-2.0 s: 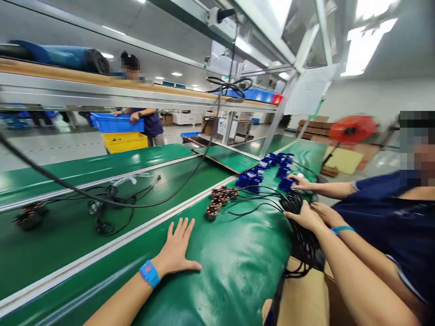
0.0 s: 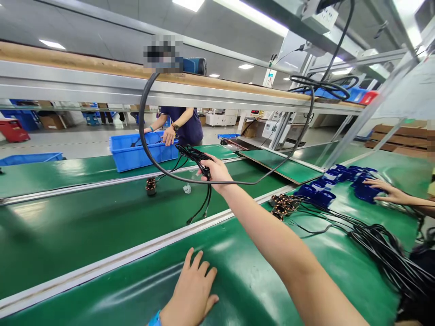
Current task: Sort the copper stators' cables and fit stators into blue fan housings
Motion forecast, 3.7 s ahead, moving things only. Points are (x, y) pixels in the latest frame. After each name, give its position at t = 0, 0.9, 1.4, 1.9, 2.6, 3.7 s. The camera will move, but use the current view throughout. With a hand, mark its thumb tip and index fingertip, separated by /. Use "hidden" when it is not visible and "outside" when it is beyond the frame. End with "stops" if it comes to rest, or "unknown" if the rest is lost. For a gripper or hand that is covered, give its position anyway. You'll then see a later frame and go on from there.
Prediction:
copper stator with black cable: (152, 182) (182, 196) (187, 191) (174, 253) (165, 313) (164, 321)
copper stator with black cable: (150, 189) (181, 208) (188, 197) (181, 277) outside outside
left hand: (221, 300)/(217, 271) (178, 224)/(172, 211) unknown
right hand: (201, 162)/(200, 155) (294, 268)/(274, 234) (283, 288)/(279, 266) (355, 275)/(342, 252) outside (186, 314)/(186, 323)

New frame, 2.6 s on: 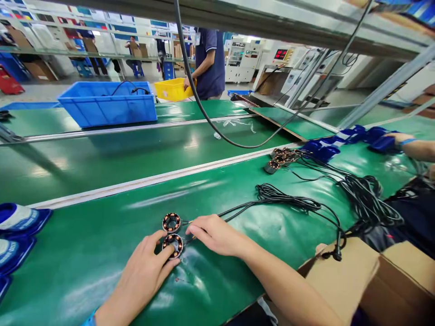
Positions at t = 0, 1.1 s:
left hand: (175, 257)/(174, 250) (168, 229)/(169, 228)
right hand: (190, 229)/(189, 239) (186, 213)/(186, 217)

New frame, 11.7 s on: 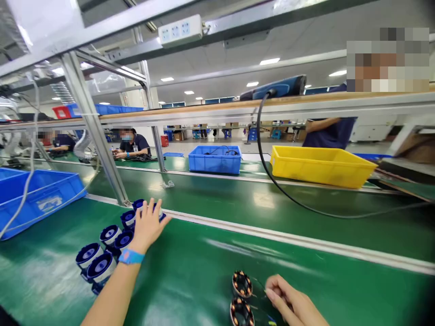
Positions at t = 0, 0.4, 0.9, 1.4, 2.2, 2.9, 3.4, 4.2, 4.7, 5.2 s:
copper stator with black cable: hidden (242, 279) (250, 262) (241, 253) (248, 264) (266, 248) (270, 243) stops
copper stator with black cable: (241, 313) (241, 313) (241, 313) (241, 313) (241, 313) (241, 313) (249, 269) (246, 270) (252, 269) (259, 269)
blue fan housing: (155, 215) (175, 216) (216, 251) (239, 266) (248, 268) (265, 255) (268, 248) stops
blue fan housing: hidden hidden (176, 236) (176, 236) (176, 236) (174, 237) (231, 266) (251, 273) (263, 278) (278, 285)
left hand: (169, 215)/(160, 201) (183, 222)/(174, 207) (217, 256)/(221, 233) (249, 285)/(235, 230) (239, 279)/(230, 222) (167, 241)/(178, 222) (236, 293)/(235, 261) (225, 266)/(225, 239) unknown

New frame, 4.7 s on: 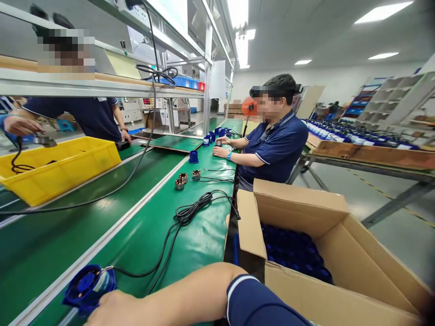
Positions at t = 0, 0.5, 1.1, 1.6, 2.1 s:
bunch of copper stators with black cables: (186, 178) (186, 178) (186, 178) (190, 176) (200, 158)
copper stator with black cable: (85, 283) (85, 283) (106, 255) (143, 215) (154, 204)
copper stator with black cable: outside outside (112, 284) (150, 230) (162, 213)
blue fan housing: (90, 288) (90, 288) (115, 260) (154, 216) (164, 203)
blue fan housing: outside outside (121, 286) (161, 229) (170, 211)

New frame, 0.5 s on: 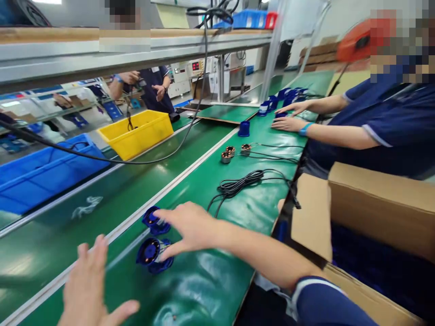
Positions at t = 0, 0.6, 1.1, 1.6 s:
bunch of copper stators with black cables: (235, 153) (235, 153) (237, 148) (253, 128)
copper stator with black cable: (154, 217) (164, 200) (189, 177) (199, 170)
copper stator with black cable: (150, 251) (165, 221) (193, 192) (204, 180)
blue fan housing: (157, 220) (170, 205) (199, 180) (208, 171)
blue fan housing: (154, 254) (173, 224) (205, 192) (214, 178)
right hand: (164, 256)/(162, 214) (260, 180)/(266, 176) (219, 152)/(228, 140) (237, 131)/(243, 123)

